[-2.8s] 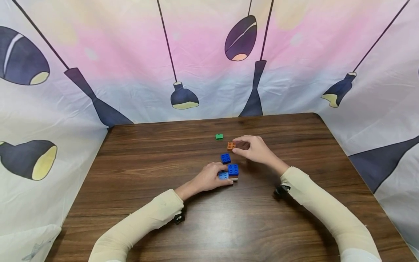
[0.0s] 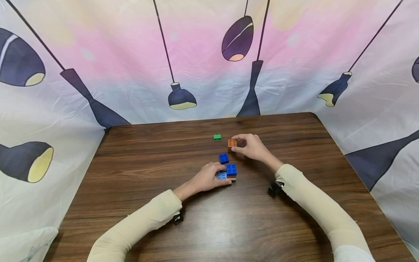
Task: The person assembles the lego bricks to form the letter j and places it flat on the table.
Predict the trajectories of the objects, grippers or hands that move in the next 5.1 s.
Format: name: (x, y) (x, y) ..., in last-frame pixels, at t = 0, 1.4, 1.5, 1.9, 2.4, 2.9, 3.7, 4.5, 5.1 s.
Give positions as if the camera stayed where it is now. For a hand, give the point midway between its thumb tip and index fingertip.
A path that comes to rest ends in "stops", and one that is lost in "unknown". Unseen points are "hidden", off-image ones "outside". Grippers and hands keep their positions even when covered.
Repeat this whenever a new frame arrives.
orange square lego brick: (232, 143) (231, 154) (231, 156) (231, 160) (231, 164) stops
right hand: (226, 144) (225, 155) (225, 156) (226, 161) (225, 165) stops

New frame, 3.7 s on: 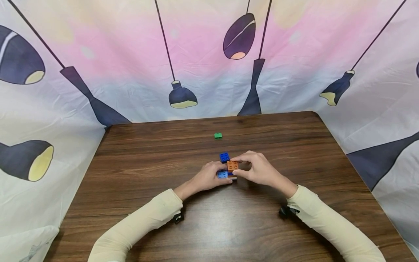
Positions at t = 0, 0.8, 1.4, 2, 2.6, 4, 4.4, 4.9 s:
dark blue square lego brick: (225, 157) (225, 157) (225, 157) (225, 157) (225, 157) (225, 157) (229, 154) (230, 150)
right hand: (227, 167) (227, 168) (227, 168) (228, 153) (225, 151) (220, 157) (223, 154) (224, 151)

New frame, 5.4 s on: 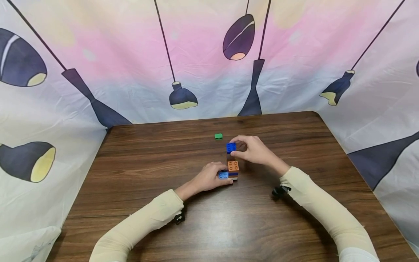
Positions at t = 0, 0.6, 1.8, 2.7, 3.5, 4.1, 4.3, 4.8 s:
dark blue square lego brick: (231, 148) (231, 151) (233, 161) stops
right hand: (225, 149) (226, 152) (227, 162) (228, 164) stops

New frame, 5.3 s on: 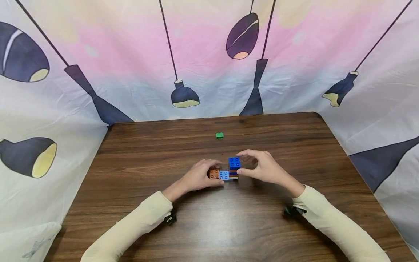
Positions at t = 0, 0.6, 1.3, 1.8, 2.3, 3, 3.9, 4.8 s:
orange square lego brick: (234, 170) (234, 170) (234, 166) (233, 160) (231, 154) (230, 148) stops
dark blue square lego brick: (234, 163) (234, 163) (234, 159) (233, 152) (231, 147) (230, 143) stops
light blue, white, orange and blue lego assembly: (227, 175) (227, 175) (227, 174) (226, 173) (226, 170) (226, 167) stops
left hand: (218, 173) (211, 175) (211, 174) (211, 172) (211, 168) (211, 165) stops
right hand: (232, 164) (233, 167) (232, 161) (231, 155) (229, 149) (227, 146) (226, 146) (227, 136)

